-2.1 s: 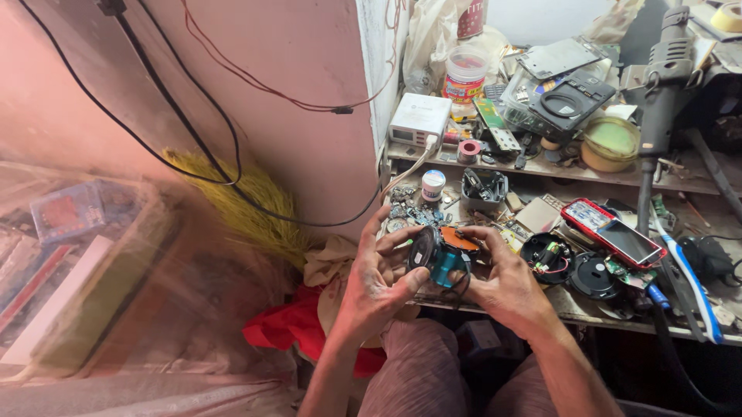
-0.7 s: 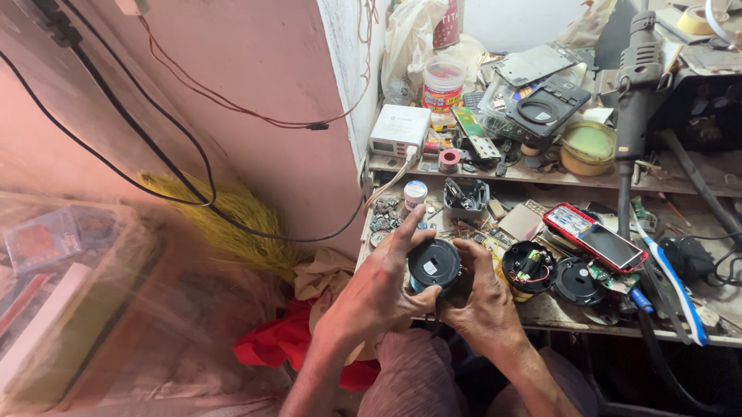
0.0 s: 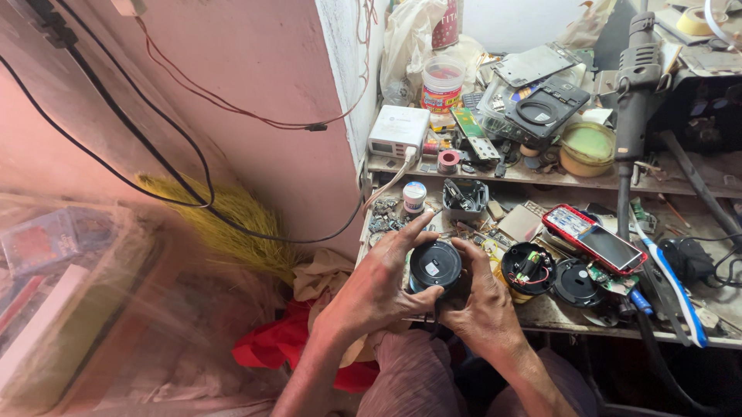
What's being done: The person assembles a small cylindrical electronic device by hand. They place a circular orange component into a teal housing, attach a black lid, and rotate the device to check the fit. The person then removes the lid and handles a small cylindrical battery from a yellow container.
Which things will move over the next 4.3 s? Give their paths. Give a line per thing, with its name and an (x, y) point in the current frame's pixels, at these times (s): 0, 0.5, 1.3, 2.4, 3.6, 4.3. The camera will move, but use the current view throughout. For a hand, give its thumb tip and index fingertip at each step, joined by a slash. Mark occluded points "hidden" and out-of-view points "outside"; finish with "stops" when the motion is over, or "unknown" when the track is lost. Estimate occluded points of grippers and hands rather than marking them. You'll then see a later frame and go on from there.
left hand: (438, 295)/(427, 206) (441, 295)/(432, 209) (443, 292)/(432, 206) (438, 297)/(431, 209) (435, 281)/(423, 199) (432, 265)/(416, 202)

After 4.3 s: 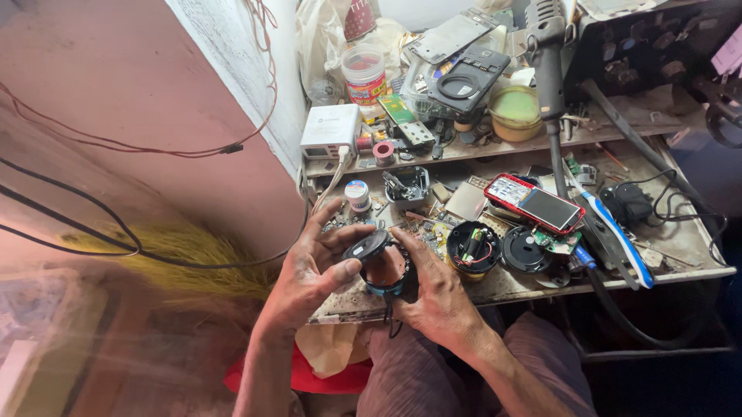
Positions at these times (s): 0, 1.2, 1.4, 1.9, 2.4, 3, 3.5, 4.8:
round black lid with white sticker: (365, 247) (367, 251) (352, 237) (352, 231) (347, 228) (365, 241) (382, 257) (339, 243)
left hand: (356, 264)/(340, 200) (369, 276)/(339, 200) (346, 257)/(345, 212) (335, 253)/(346, 223) (318, 247)/(339, 219) (360, 264)/(363, 233) (387, 286)/(366, 219) (331, 258)/(340, 222)

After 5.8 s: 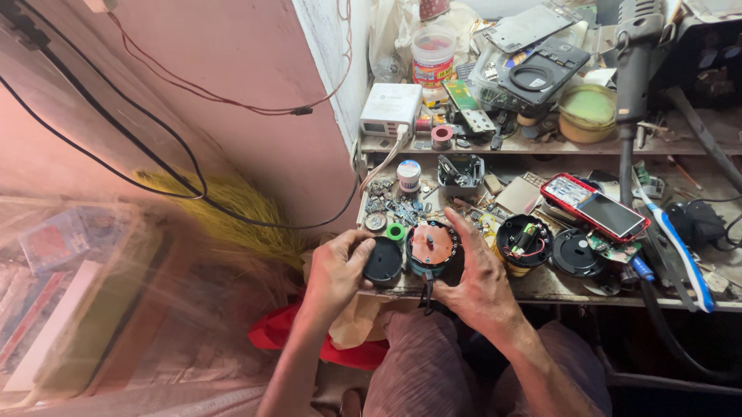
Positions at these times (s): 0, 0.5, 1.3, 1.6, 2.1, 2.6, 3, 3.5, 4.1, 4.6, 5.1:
teal cylindrical speaker body: (431, 251) (431, 251) (431, 250) (431, 250) (435, 254) (433, 253) (435, 249) (433, 245) (431, 234) stops
round black lid with white sticker: (380, 259) (381, 259) (378, 251) (373, 235) (426, 235) (425, 243) (409, 231) (426, 231) (425, 219) stops
left hand: (372, 244)/(377, 241) (372, 243)/(372, 234) (367, 246)/(375, 224) (365, 240)/(360, 208) (416, 259)/(419, 236) (422, 279)/(416, 241) (412, 259)/(390, 201) (429, 261)/(412, 196) (429, 249)/(425, 200) (431, 244)/(414, 183) (434, 247)/(426, 202)
right hand: (430, 282)/(450, 210) (428, 282)/(449, 210) (431, 281)/(448, 210) (432, 280)/(447, 210) (424, 278)/(448, 210) (425, 281)/(450, 209) (427, 275)/(451, 207) (429, 273)/(450, 204) (426, 263)/(448, 195) stops

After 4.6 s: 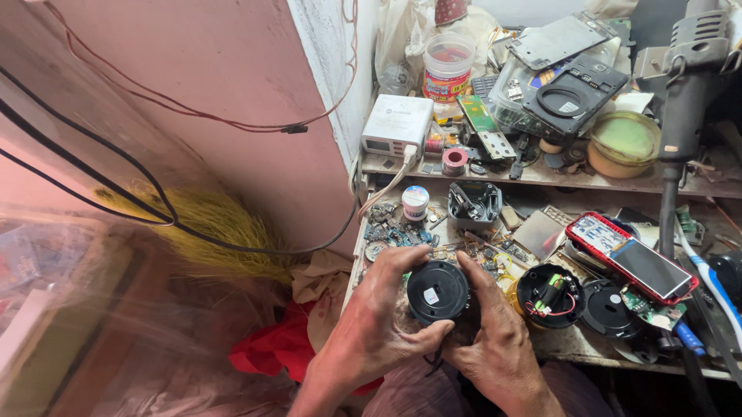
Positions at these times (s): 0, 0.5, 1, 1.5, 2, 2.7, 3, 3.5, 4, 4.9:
teal cylindrical speaker body: (439, 300) (442, 301) (444, 306) (444, 314) (444, 336) (446, 335) (448, 337) (441, 387) outside outside
round black lid with white sticker: (437, 291) (441, 293) (442, 299) (444, 303) (446, 311) (445, 303) (443, 320) outside outside outside
left hand: (447, 330)/(428, 250) (450, 333)/(441, 272) (436, 333)/(442, 273) (435, 329)/(445, 276) (434, 334)/(443, 286) (441, 341)/(443, 280) (441, 350)/(430, 279) outside/(421, 347) outside outside
right hand: (438, 332)/(464, 255) (435, 338)/(464, 257) (441, 347)/(462, 262) (446, 349)/(463, 263) (452, 360)/(464, 277) (450, 356)/(458, 288) (444, 361)/(459, 306) outside/(477, 405) outside outside

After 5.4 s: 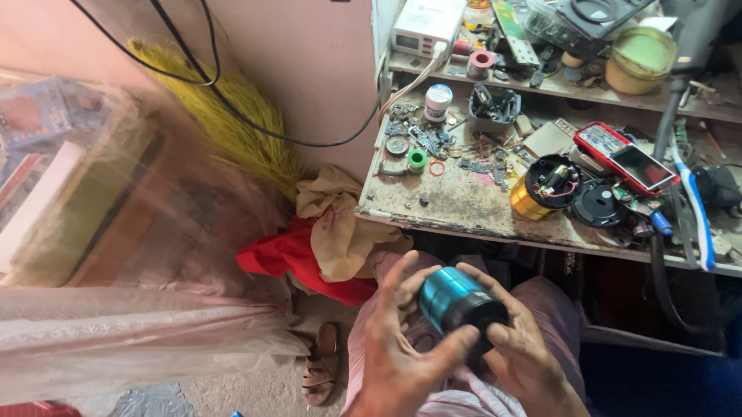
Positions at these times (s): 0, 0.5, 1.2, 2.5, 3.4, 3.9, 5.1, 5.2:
teal cylindrical speaker body: (454, 302) (447, 329) (440, 335) (443, 349) (437, 345) (438, 346) (430, 369) (433, 371)
round black lid with white sticker: (481, 328) (450, 332) (423, 310) (436, 385) (430, 380) (430, 381) (397, 360) (400, 360)
left hand: (468, 337)/(408, 257) (436, 332)/(428, 293) (407, 304)/(429, 299) (426, 402)/(415, 301) (425, 395)/(426, 306) (426, 394)/(425, 308) (391, 340)/(461, 332) (395, 339)/(463, 337)
right hand: (498, 330)/(460, 272) (465, 325)/(445, 293) (472, 324)/(447, 306) (444, 404)/(466, 317) (437, 397)/(464, 361) (438, 401)/(457, 370) outside/(447, 359) (434, 413)/(448, 361)

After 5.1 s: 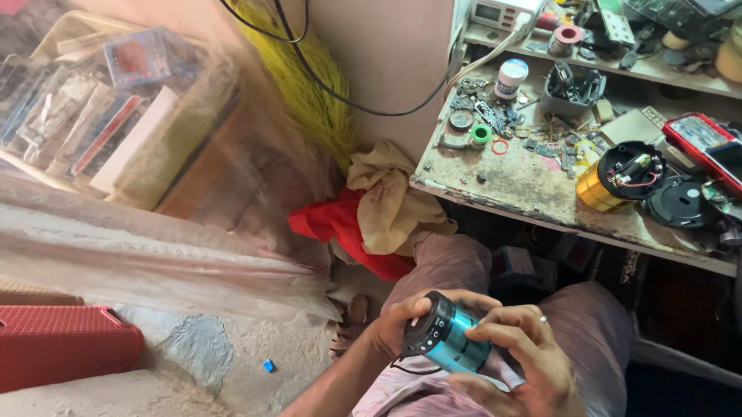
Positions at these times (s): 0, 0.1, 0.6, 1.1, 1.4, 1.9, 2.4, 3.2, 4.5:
teal cylindrical speaker body: (456, 337) (458, 340) (464, 327) (464, 301) (464, 297) (460, 296) (461, 297) (461, 299) (456, 290)
round black lid with white sticker: (423, 323) (426, 324) (427, 319) (459, 338) (459, 334) (457, 333) (458, 333) (458, 336) (450, 325)
left hand: (420, 301)/(492, 310) (425, 301)/(494, 316) (418, 305)/(485, 289) (452, 351)/(450, 259) (456, 349)/(446, 256) (455, 349)/(444, 256) (455, 350)/(443, 256) (457, 353)/(449, 259) (448, 339)/(441, 260)
right hand: (451, 384)/(474, 330) (453, 379)/(475, 332) (461, 366)/(484, 316) (469, 352)/(498, 269) (473, 344)/(494, 261) (465, 346)/(487, 260) (468, 346)/(488, 260) (471, 348)/(487, 264) (461, 341)/(475, 309)

